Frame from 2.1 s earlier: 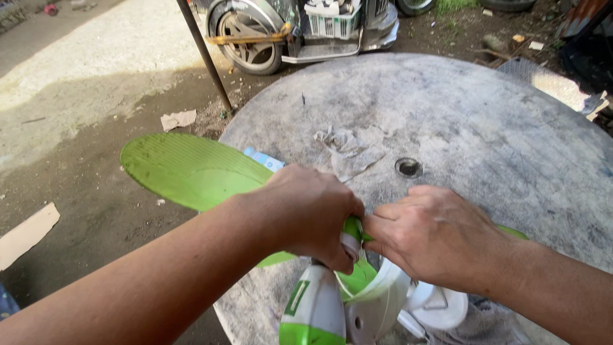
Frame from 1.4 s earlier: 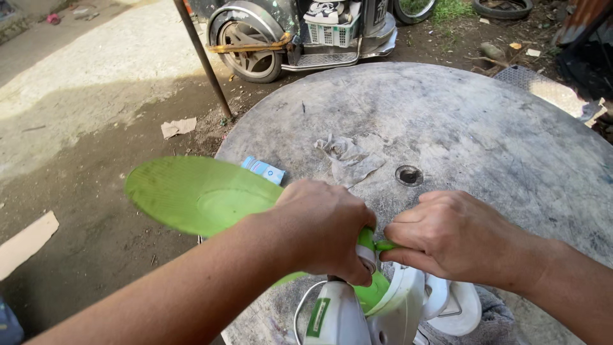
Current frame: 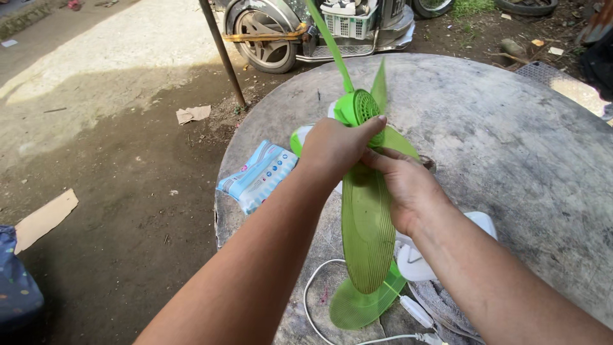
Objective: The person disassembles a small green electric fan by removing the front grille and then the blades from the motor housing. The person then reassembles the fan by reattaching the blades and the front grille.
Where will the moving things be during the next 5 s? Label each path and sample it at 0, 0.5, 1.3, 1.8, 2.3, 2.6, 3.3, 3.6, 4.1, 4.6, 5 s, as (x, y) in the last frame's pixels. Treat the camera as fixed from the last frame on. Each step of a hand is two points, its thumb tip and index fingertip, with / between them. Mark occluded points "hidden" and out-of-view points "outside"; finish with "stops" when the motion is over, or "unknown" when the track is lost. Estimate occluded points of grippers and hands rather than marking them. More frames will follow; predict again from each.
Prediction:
green and white clip fan: (356, 144) (346, 162) (348, 214) (352, 222) (353, 226) (343, 219) (352, 219) (351, 220) (353, 213) (354, 208) (351, 206)
left hand: (381, 124)/(352, 147) (348, 137)/(336, 163) (334, 190)/(331, 204) (351, 209)/(353, 221) (358, 237)/(382, 236) (348, 216)/(363, 222) (352, 208)/(346, 221) (348, 211)/(346, 223) (350, 207)/(353, 219) (356, 210)/(347, 216) (353, 211)/(344, 225)
right hand: (370, 148)/(359, 146) (348, 166)/(339, 173) (346, 217)/(347, 237) (357, 232)/(358, 245) (362, 205)/(372, 189) (330, 208)/(332, 172) (324, 204)/(338, 166) (320, 207)/(332, 170) (323, 202)/(332, 168) (323, 197)/(334, 165) (324, 195)/(344, 162)

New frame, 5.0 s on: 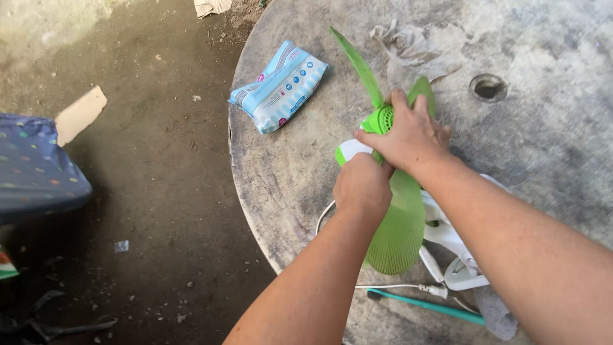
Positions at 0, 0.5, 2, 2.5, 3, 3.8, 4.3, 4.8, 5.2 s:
green and white clip fan: (388, 158) (391, 154) (471, 95) (441, 93) (433, 107) (387, 172) (395, 171) (387, 164) (385, 169)
left hand: (390, 165)/(375, 180) (385, 156)/(374, 169) (479, 77)/(416, 3) (459, 51)/(400, 6) (420, 110)/(358, 56) (409, 168)/(433, 115) (410, 176)/(423, 128) (404, 171)/(418, 134) (401, 169)/(417, 139)
right hand: (355, 141)/(389, 96) (356, 138)/(381, 100) outside/(483, 13) (486, 108)/(477, 105) (476, 102)/(455, 125) (396, 144)/(410, 169) (400, 153)/(410, 166) (397, 153)/(406, 169) (390, 163)/(397, 176)

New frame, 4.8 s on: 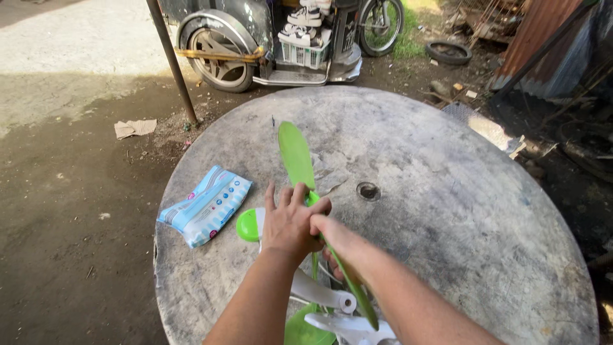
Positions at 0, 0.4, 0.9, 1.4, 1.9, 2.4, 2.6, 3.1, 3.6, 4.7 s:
green and white clip fan: (306, 240) (306, 244) (307, 248) (293, 243) (290, 235) (291, 234) (292, 235) (300, 245) (299, 215) (296, 166)
left hand: (320, 243)/(325, 214) (317, 242)/(324, 217) (319, 239)/(331, 212) (317, 217)/(312, 187) (296, 215)/(301, 194) (297, 219)/(302, 198) (298, 221)/(303, 201) (277, 222)/(265, 172) (292, 220)/(276, 198) (288, 172)/(264, 140)
right hand: (312, 230)/(321, 242) (308, 238)/(315, 249) (313, 244)/(317, 249) (331, 248)/(329, 236) (316, 236)/(315, 237) (319, 243)/(318, 241) (318, 246)/(317, 244) (324, 245)/(340, 248) (339, 227)/(354, 238) (316, 193)/(316, 186)

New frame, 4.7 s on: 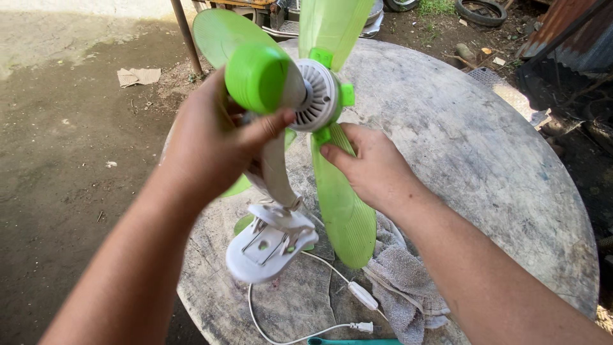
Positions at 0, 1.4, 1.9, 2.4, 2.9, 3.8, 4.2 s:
green and white clip fan: (302, 115) (338, 143) (341, 141) (353, 133) (320, 138) (323, 125) (300, 151)
left hand: (292, 118)/(267, 83) (366, 197)/(326, 118) (349, 212)/(314, 181) (356, 210)/(326, 193) (361, 128)/(298, 106) (318, 88)/(328, 89) (328, 116)/(341, 112)
right hand: (322, 147)/(321, 141) (353, 110)/(328, 131) (338, 138)/(326, 147) (330, 155)/(332, 147) (313, 159)/(305, 145) (268, 250)/(265, 217) (358, 168)/(366, 154)

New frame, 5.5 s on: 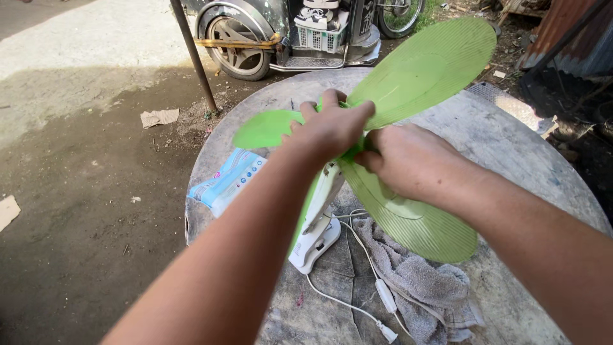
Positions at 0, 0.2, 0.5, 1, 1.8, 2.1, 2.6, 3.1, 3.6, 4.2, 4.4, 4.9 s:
green and white clip fan: (340, 153) (336, 151) (333, 151) (334, 151) (331, 162) (333, 166) (331, 164) (329, 174) (327, 176) (327, 164) (316, 168) (314, 154)
left hand: (370, 115)/(343, 94) (367, 125)/(341, 98) (382, 97)/(349, 112) (380, 77)/(340, 116) (374, 88)/(338, 126) (382, 94)/(348, 126) (379, 83)/(337, 123) (364, 95)/(330, 137) (362, 97)/(329, 138) (323, 114)/(289, 115) (329, 151)/(282, 149) (347, 139)/(294, 130)
right hand: (357, 157)/(371, 161) (354, 162)/(371, 169) (351, 162)/(367, 172) (345, 165)/(356, 168) (352, 176)/(361, 180) (354, 170)/(363, 169) (341, 171)/(339, 177) (343, 185)/(352, 185) (342, 186)/(348, 177) (330, 201)/(322, 202) (334, 179)/(317, 203) (327, 154)/(308, 176)

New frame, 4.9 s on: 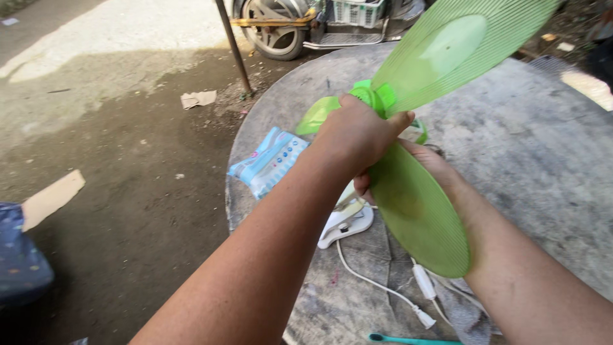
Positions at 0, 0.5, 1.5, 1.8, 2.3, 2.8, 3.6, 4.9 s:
green and white clip fan: (374, 134) (373, 134) (371, 143) (367, 152) (367, 152) (375, 145) (381, 143) (408, 137)
left hand: (410, 117)/(351, 110) (387, 131)/(334, 85) (383, 128)/(347, 115) (381, 137)/(350, 124) (354, 94)/(340, 93) (353, 61)/(354, 74) (352, 64)/(356, 77) (458, 163)/(391, 129)
right hand: (388, 133)/(366, 156) (371, 131)/(361, 153) (358, 153)/(344, 172) (394, 163)/(411, 160) (383, 180)/(421, 156) (418, 147)/(417, 145) (423, 112)/(423, 102) (425, 108)/(430, 98)

